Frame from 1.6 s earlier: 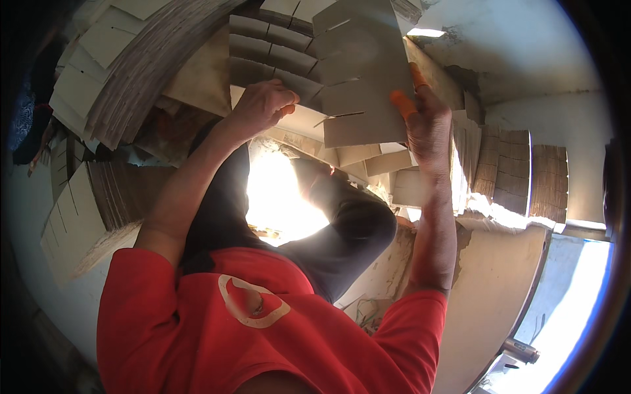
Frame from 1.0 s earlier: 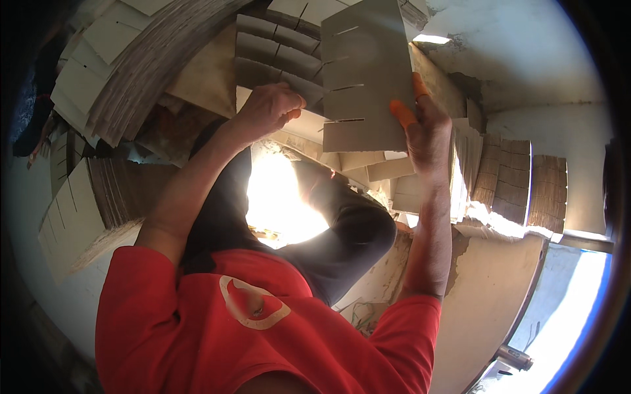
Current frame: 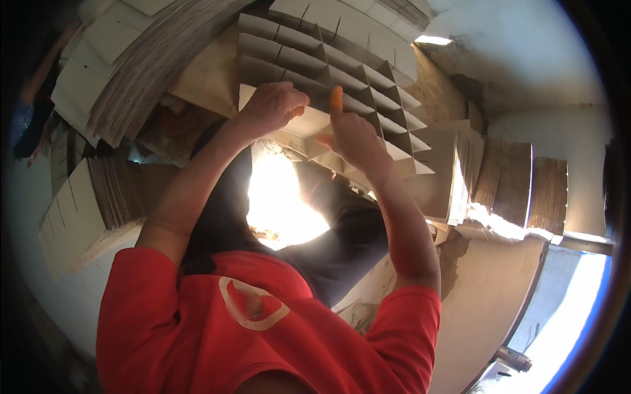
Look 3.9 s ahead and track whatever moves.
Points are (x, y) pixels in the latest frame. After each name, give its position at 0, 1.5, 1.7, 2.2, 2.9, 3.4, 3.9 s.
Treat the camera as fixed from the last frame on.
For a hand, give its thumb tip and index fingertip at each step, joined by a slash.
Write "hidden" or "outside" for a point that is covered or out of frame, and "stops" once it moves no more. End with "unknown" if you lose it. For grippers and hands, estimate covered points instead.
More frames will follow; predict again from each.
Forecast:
cardboard divider grid: (325, 97) (314, 99) (296, 93) (296, 110) (324, 97) (321, 92) (317, 105)
short slotted cardboard sheet: (432, 172) (412, 88) (362, 70) (315, 58) (287, 61) (283, 74) hidden
left hand: (301, 112)/(305, 104) (258, 98)/(263, 83) (264, 100)/(266, 90) (265, 99)/(267, 90) (269, 93)/(271, 86) (268, 96)/(272, 81) (284, 65)/(305, 45)
right hand: (327, 131)/(339, 96) (442, 120)/(457, 105) (400, 92)/(416, 69) (356, 70)/(368, 46) (307, 82)/(305, 44) (296, 98)/(309, 70) (342, 106)/(352, 105)

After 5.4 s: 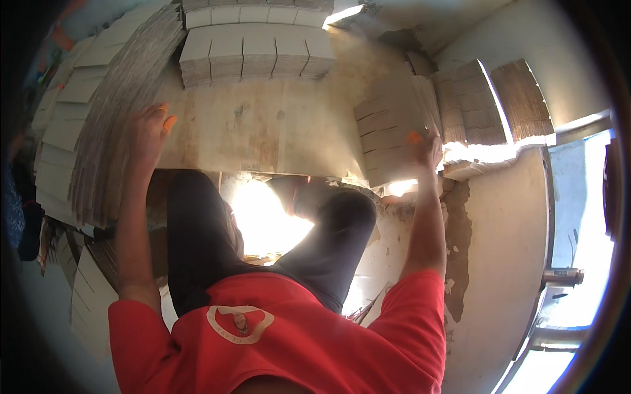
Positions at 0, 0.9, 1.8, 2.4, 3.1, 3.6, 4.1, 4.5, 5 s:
short slotted cardboard sheet: (391, 128) (375, 62) (363, 67) (357, 64) (349, 67) (350, 68) (343, 63) (346, 64) (346, 67)
long slotted cardboard strip: (256, 41) (252, 46) (249, 62) (251, 93) (273, 106) (271, 111) (270, 126) (280, 131) (283, 131)
long slotted cardboard strip: hidden hidden hidden (258, 43) (255, 49) (259, 56) (255, 81) (276, 98) (278, 96)
long slotted cardboard strip: hidden hidden hidden hidden hidden hidden (265, 40) (265, 40) (255, 48)
left hand: (171, 120)/(167, 103) (281, 61)/(280, 53) (284, 75)/(295, 64) (294, 115)/(296, 110) (277, 62)/(279, 58) (287, 71)/(294, 65) (290, 101)/(291, 96) (300, 70)/(294, 54) (280, 55)/(282, 53)
right hand: (418, 134)/(427, 134) (379, 81)/(377, 83) (360, 89)/(357, 89) (350, 99)/(346, 86) (338, 91)/(337, 94) (337, 94)/(336, 95) (334, 90)/(336, 95) (337, 89)/(340, 98) (339, 94)/(339, 99)

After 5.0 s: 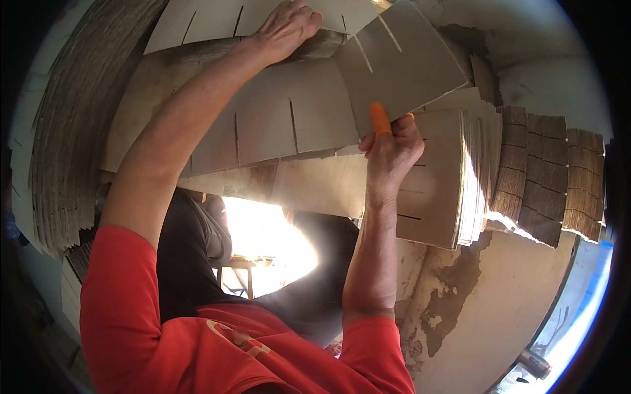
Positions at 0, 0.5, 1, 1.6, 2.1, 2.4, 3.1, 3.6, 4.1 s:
long slotted cardboard strip: (281, 159) (281, 156) (278, 162) (277, 160) (277, 158) (277, 156) (275, 156) (269, 157) (263, 162)
long slotted cardboard strip: (271, 118) (271, 116) (266, 137) (192, 153) (272, 151) (273, 150) (270, 150) (262, 154) (254, 162)
long slotted cardboard strip: (251, 20) (251, 18) (256, 36) (264, 88) (282, 101) (283, 101) (282, 104) (271, 121) (261, 138)
long slotted cardboard strip: hidden hidden hidden (266, 14) (257, 14) (253, 16) (255, 4) (247, 18) (238, 19)
left hand: (302, 28)/(304, 25) (312, 34)/(327, 24) (315, 66)/(320, 61) (323, 132)/(334, 113) (290, 29)/(296, 22) (289, 29)/(294, 29) (313, 13)/(326, 7) (319, 37)/(329, 30) (319, 44)/(321, 40)
right hand: (379, 112)/(377, 121) (375, 108)/(375, 124) (399, 104)/(400, 114) (403, 109)/(402, 120) (399, 112)/(398, 118) (392, 119)/(392, 118) (381, 104)/(378, 114) (380, 105)/(411, 89) (378, 119)/(426, 82)

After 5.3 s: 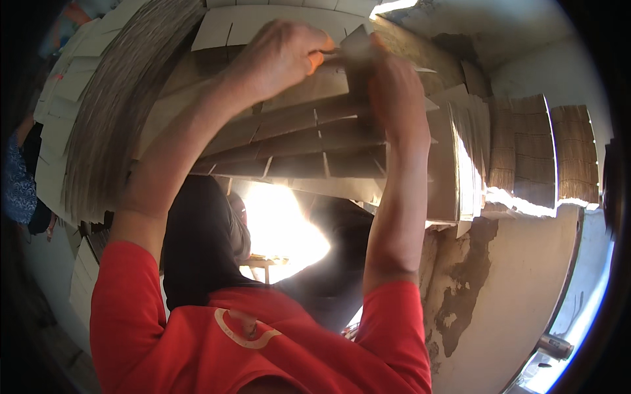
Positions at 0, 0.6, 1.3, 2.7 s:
short slotted cardboard sheet: (363, 84) (380, 144) (383, 137) hidden
long slotted cardboard strip: (291, 165) (290, 150) (313, 141) (295, 163)
long slotted cardboard strip: (291, 143) (297, 123) (331, 117) (273, 117)
long slotted cardboard strip: (291, 118) (299, 104) (269, 95) (261, 98)
long slotted cardboard strip: (296, 64) (268, 80) (277, 74) (252, 80)
short slotted cardboard sheet: (439, 167) (439, 167) (431, 158) (393, 114)
left hand: (313, 59)/(327, 45) (276, 135)/(281, 88) (379, 91)/(373, 78) (291, 155)/(290, 146)
right hand: (382, 74)/(378, 44) (448, 151)/(462, 141) (443, 175)/(461, 169) (437, 118)/(450, 86)

